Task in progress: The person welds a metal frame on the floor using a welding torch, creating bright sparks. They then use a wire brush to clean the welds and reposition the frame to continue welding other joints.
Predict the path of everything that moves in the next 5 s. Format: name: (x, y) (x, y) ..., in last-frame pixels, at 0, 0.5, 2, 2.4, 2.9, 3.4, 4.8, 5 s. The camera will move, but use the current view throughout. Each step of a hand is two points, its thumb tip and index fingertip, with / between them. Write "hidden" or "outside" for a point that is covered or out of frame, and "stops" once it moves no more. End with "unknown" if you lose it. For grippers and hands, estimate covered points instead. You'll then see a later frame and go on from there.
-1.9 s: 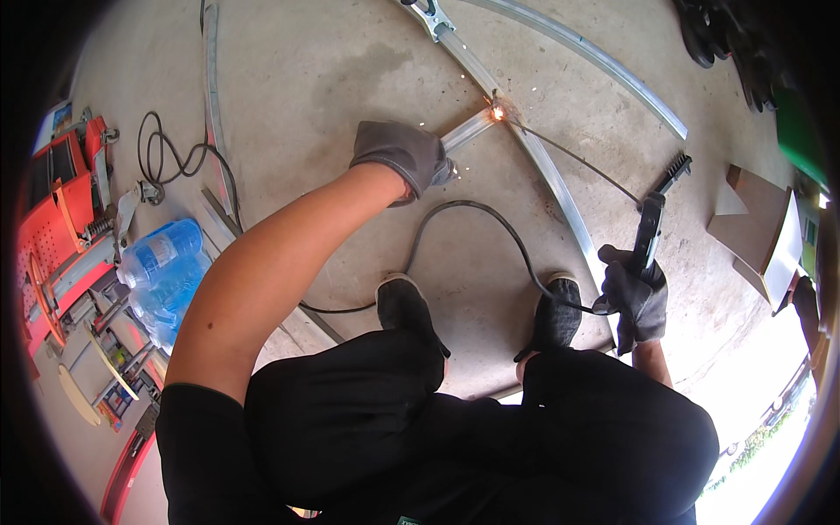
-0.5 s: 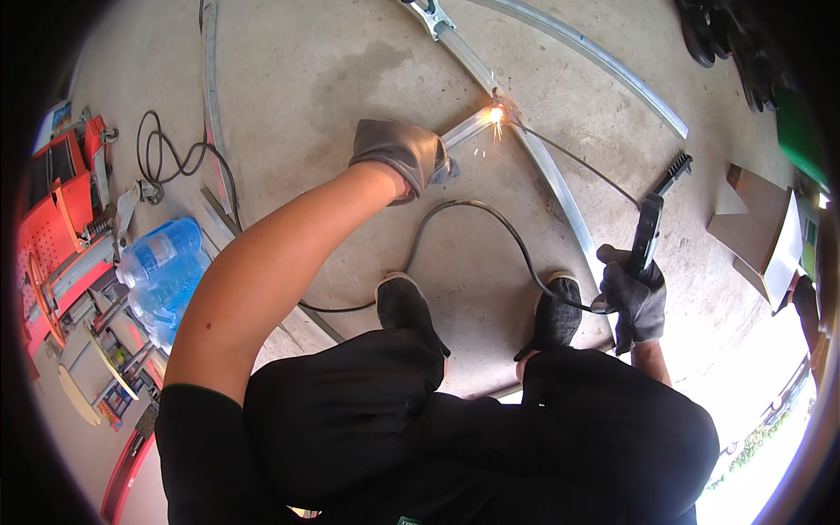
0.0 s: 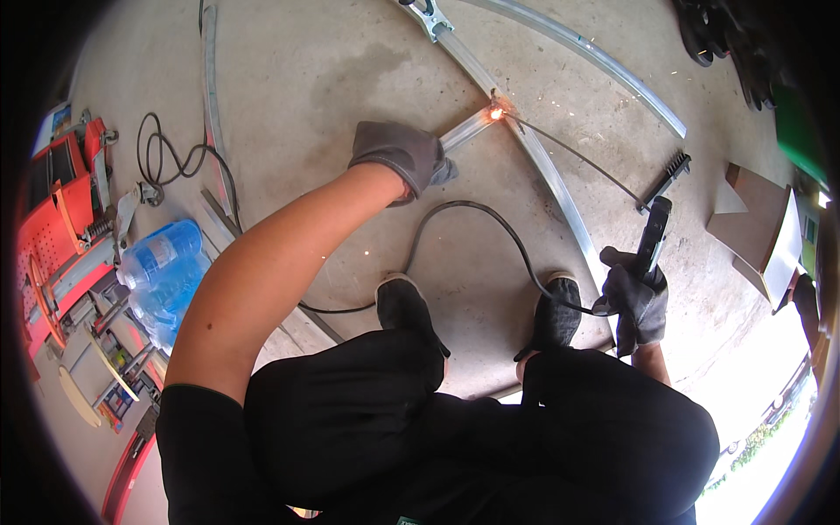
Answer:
black welding electrode holder: (651, 245) (645, 241) (644, 231) (642, 230) (642, 235) (643, 239) (640, 227) (640, 230)
left hand: (450, 171)/(419, 159) (453, 170)/(422, 158) (449, 168)/(422, 160) (428, 155)/(420, 150) (411, 160)/(412, 161) (436, 162)/(424, 157) stops
right hand: (613, 270)/(607, 255) (609, 266)/(603, 253) (608, 258)/(602, 243) stops

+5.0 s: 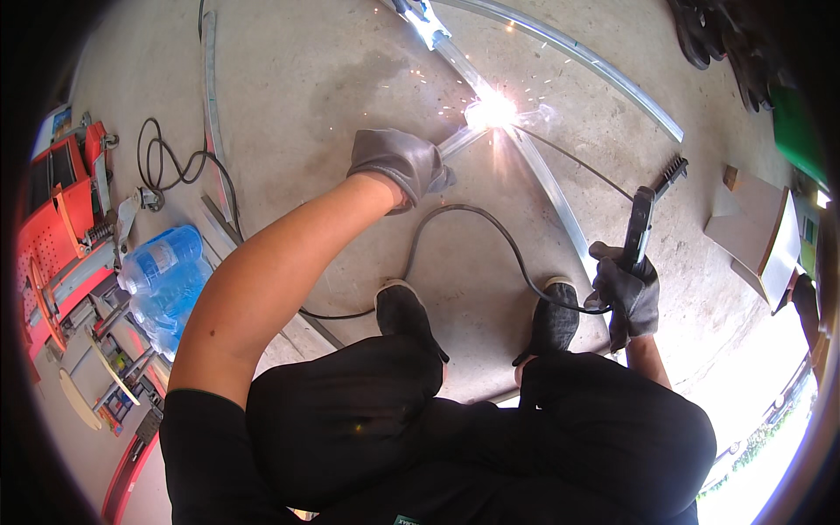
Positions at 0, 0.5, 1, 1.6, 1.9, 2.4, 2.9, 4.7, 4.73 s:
black welding electrode holder: (637, 235) (639, 241) (669, 239) (664, 219) (650, 237) (517, 228) (627, 219) stops
left hand: (431, 170)/(417, 168) (432, 173)/(415, 170) (447, 174)/(419, 168) (471, 283)/(460, 248) (488, 294)/(486, 252) (535, 309)/(506, 274) (474, 320)/(453, 267) (456, 304)/(438, 260) (456, 304)/(437, 260)
right hand: (602, 263)/(595, 250) (605, 267)/(600, 254) (653, 263)/(624, 247) (668, 249)/(622, 249) (641, 265)/(602, 273) (506, 273)/(494, 264) (602, 255)/(594, 238) stops

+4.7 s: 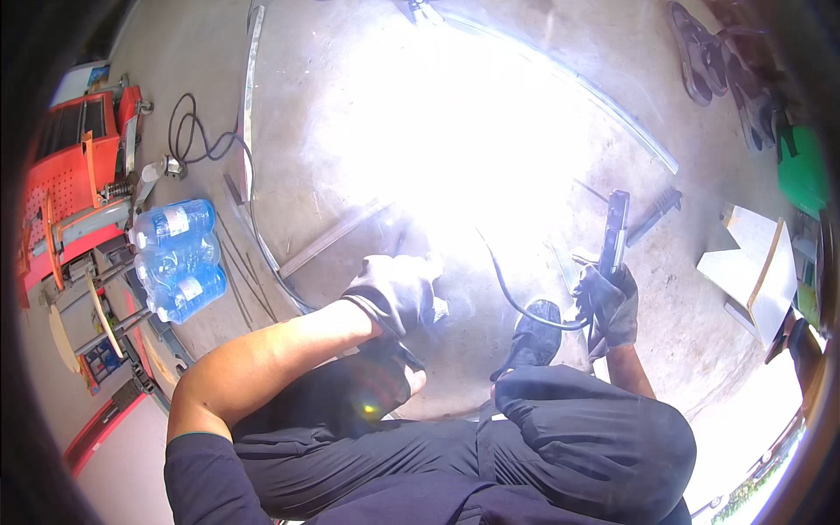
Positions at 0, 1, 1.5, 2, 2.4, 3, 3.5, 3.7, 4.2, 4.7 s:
black welding electrode holder: (613, 238) (552, 239) (434, 204) (327, 134) (329, 136) (325, 147) stops
black wire brush: (654, 217) (654, 217) (654, 217) (651, 207) (652, 186) (509, 151) (547, 153) (535, 169) (508, 173) (514, 164)
left hand: (439, 307)/(428, 265) (486, 279)/(463, 258) (463, 230)/(457, 243) (337, 156)/(323, 165) (335, 150)/(318, 155) (340, 259)/(331, 244) (352, 255)/(345, 238) (353, 256)/(346, 242) stops
right hand: (588, 268)/(580, 255) (548, 270)/(509, 277) (438, 262)/(436, 279) (632, 211)/(642, 221) (650, 206)/(633, 204) (515, 183)/(511, 200) (522, 188)/(516, 199) (519, 203)/(516, 211) (529, 213)/(520, 217) (525, 219)/(517, 232)

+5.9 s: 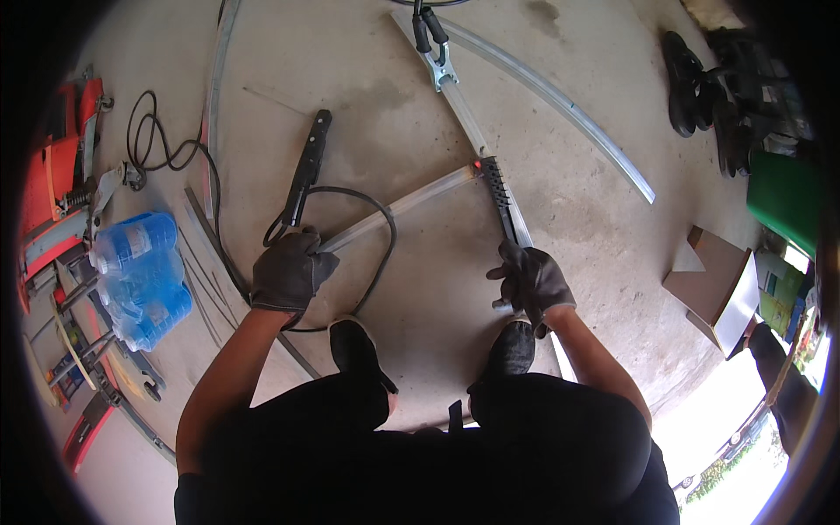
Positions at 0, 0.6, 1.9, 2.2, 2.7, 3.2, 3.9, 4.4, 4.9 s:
black wire brush: (501, 205) (506, 213) (503, 203) (594, 201) (592, 240) (595, 246) (588, 246) stops
welded metal tube frame: (434, 189) (434, 189) (434, 189) (434, 189) (434, 189) (434, 189) (436, 198) (445, 198) (438, 206)
left hand: (332, 271)/(319, 255) (325, 270)/(312, 251) (329, 271)/(311, 246) (324, 273)/(310, 239) (472, 254)/(482, 215) (303, 337)/(287, 315) (313, 275)/(299, 269) (313, 273)/(298, 264) (337, 320)/(323, 305)
right hand: (516, 265)/(505, 272) (513, 269)/(504, 271) (513, 255)/(502, 261) (585, 239)/(569, 256) (569, 296)/(596, 275) (576, 282)/(605, 258) (538, 317)/(556, 305) (557, 295)/(577, 286) (629, 319)/(627, 311)

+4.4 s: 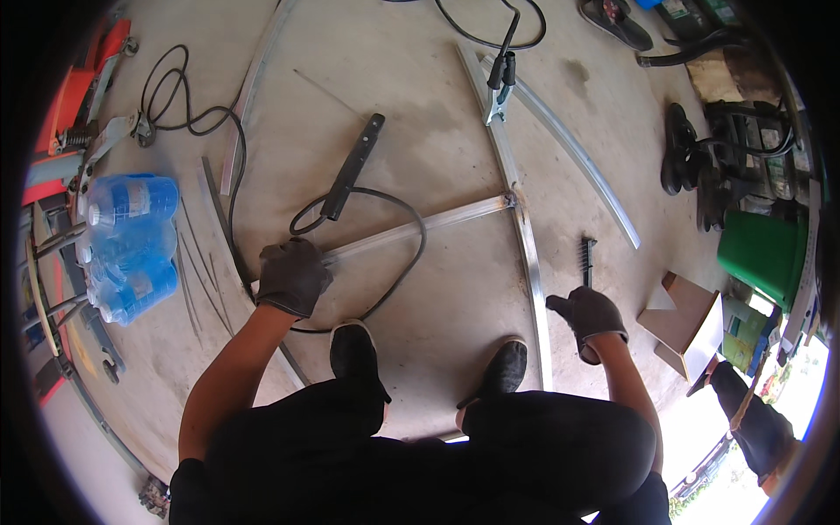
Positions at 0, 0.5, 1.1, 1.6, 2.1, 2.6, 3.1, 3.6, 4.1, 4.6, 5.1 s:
left hand: (320, 267)/(306, 256) (350, 316)/(333, 300) (276, 258)/(273, 261) (450, 293)/(455, 284) (444, 301)/(437, 281) (448, 330)/(439, 313) (447, 337)/(439, 316) (450, 341)/(443, 317) (446, 340)/(440, 316) (444, 345)/(440, 322) (429, 296)/(437, 277)
right hand: (551, 312)/(567, 306) (628, 325)/(624, 320) (569, 319)/(565, 298) (447, 315)/(453, 296) (509, 226)/(508, 239) (520, 225)/(526, 233) (520, 216)/(528, 236) (523, 214)/(534, 224) (527, 224)/(539, 229) (530, 276)/(544, 294) (536, 280)/(497, 281)

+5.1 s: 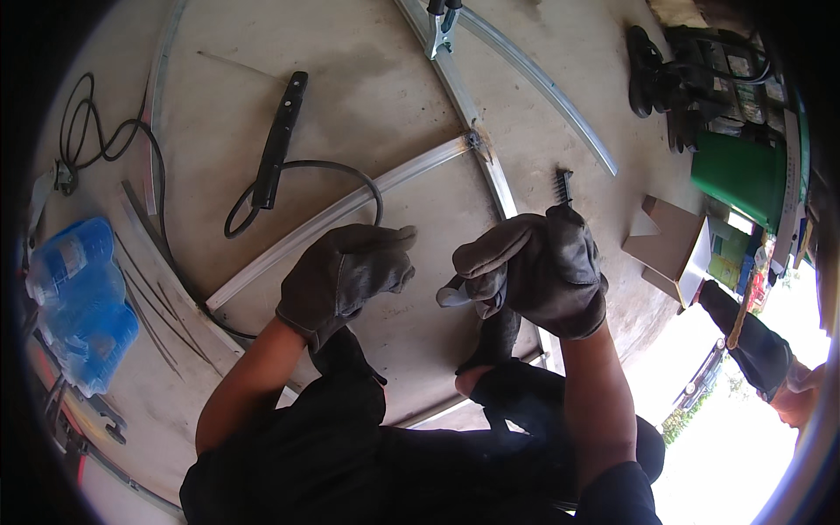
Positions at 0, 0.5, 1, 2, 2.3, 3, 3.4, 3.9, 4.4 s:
black welding electrode holder: (280, 139) (280, 139) (280, 139) (712, 232) (705, 314) (632, 274) (589, 243) (580, 239) (578, 244)
left hand: (400, 271)/(405, 246) (361, 278)/(345, 263) (365, 293)/(352, 283) (336, 378)/(355, 355) (477, 208)/(449, 216) (488, 151)/(473, 163) (494, 168)/(501, 188) (486, 160)/(494, 179) (495, 167)/(504, 187)
right hand: (528, 233)/(479, 241) (523, 208)/(520, 215) (310, 209)/(338, 143) (649, 269)/(623, 240) (667, 338)/(655, 326) (594, 304)/(591, 288) (567, 288)/(567, 272) stops

